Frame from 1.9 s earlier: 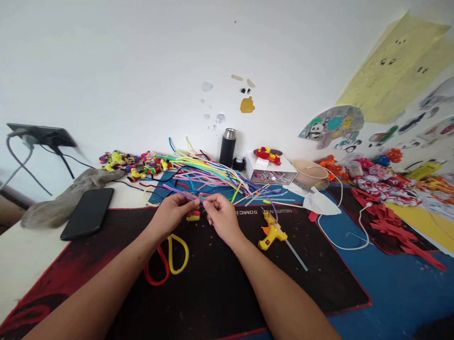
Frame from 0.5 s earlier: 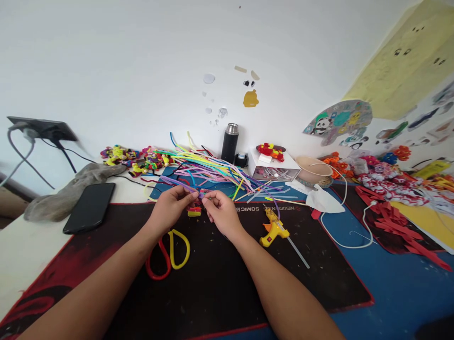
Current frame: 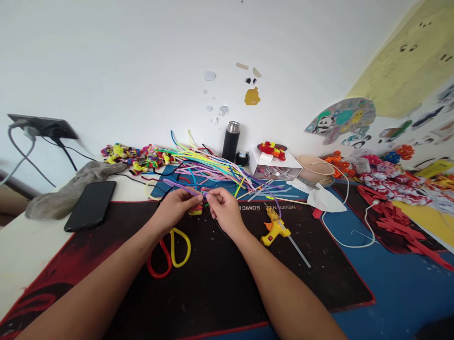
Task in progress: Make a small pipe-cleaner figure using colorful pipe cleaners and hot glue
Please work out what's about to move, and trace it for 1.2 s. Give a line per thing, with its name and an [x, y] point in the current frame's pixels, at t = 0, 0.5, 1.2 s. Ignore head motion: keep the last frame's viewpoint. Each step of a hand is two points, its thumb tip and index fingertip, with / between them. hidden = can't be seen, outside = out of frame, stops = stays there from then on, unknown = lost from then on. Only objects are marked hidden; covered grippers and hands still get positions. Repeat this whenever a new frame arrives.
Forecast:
purple pipe cleaner: [184, 188] [187, 189] [198, 182]
right hand: [206, 194]/[208, 197] [204, 195]/[208, 199] [203, 202]/[205, 206]

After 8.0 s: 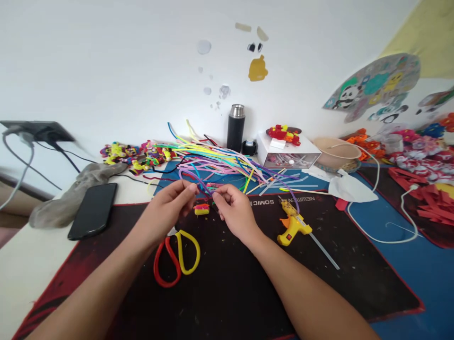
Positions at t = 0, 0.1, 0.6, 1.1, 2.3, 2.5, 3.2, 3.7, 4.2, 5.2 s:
purple pipe cleaner: [193, 174] [192, 174] [180, 190] [179, 193] [174, 196] [176, 198] [178, 197] [177, 191] stops
left hand: [195, 188]/[188, 204] [199, 184]/[192, 201] [204, 196]/[200, 201] [203, 197]/[202, 201] [202, 198]/[199, 199] [203, 201]/[201, 202] [205, 201]/[204, 204] [204, 200]/[201, 205] [203, 202]/[201, 205] [202, 197]/[199, 201]
right hand: [210, 193]/[214, 199] [211, 192]/[215, 197] [205, 202]/[207, 206] [204, 198]/[208, 203] [202, 202]/[205, 204] [202, 202]/[205, 204] [206, 197]/[209, 204] [204, 204]/[206, 209] [205, 209]/[207, 212] [204, 200]/[207, 205]

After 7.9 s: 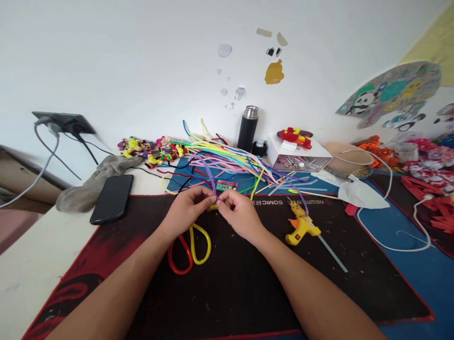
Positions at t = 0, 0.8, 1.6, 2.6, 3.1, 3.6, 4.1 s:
purple pipe cleaner: [211, 178] [195, 185] [191, 182] [193, 185] stops

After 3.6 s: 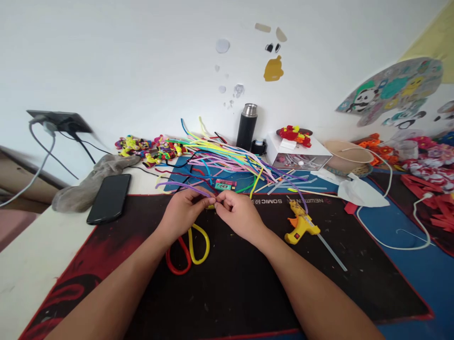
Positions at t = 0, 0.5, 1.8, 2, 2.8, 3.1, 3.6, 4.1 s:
left hand: [216, 199]/[215, 200] [217, 200]/[214, 201] [218, 194]/[214, 195] [220, 195]/[215, 199] [214, 200]/[212, 202] [214, 197]/[212, 199] [215, 202]/[213, 199] [216, 196]/[208, 191]
right hand: [216, 205]/[216, 207] [215, 204]/[215, 205] [215, 195]/[218, 199] [216, 196]/[218, 200] [215, 207]/[215, 209] [214, 204]/[214, 206] [212, 206]/[214, 209] [211, 199]/[214, 203]

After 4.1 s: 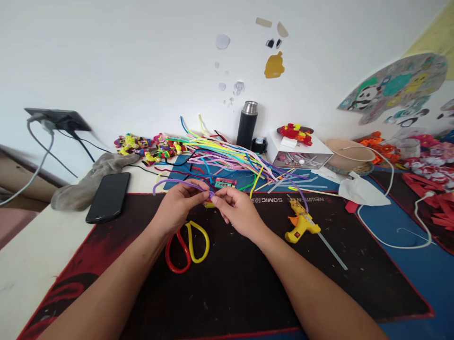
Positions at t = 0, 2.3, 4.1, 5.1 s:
purple pipe cleaner: [182, 182] [194, 173] [188, 179] [202, 169]
left hand: [216, 195]/[208, 190] [134, 192]/[114, 192] unknown
right hand: [211, 198]/[214, 202] [214, 199]/[218, 204] [212, 200]/[216, 206] [219, 190]/[223, 196]

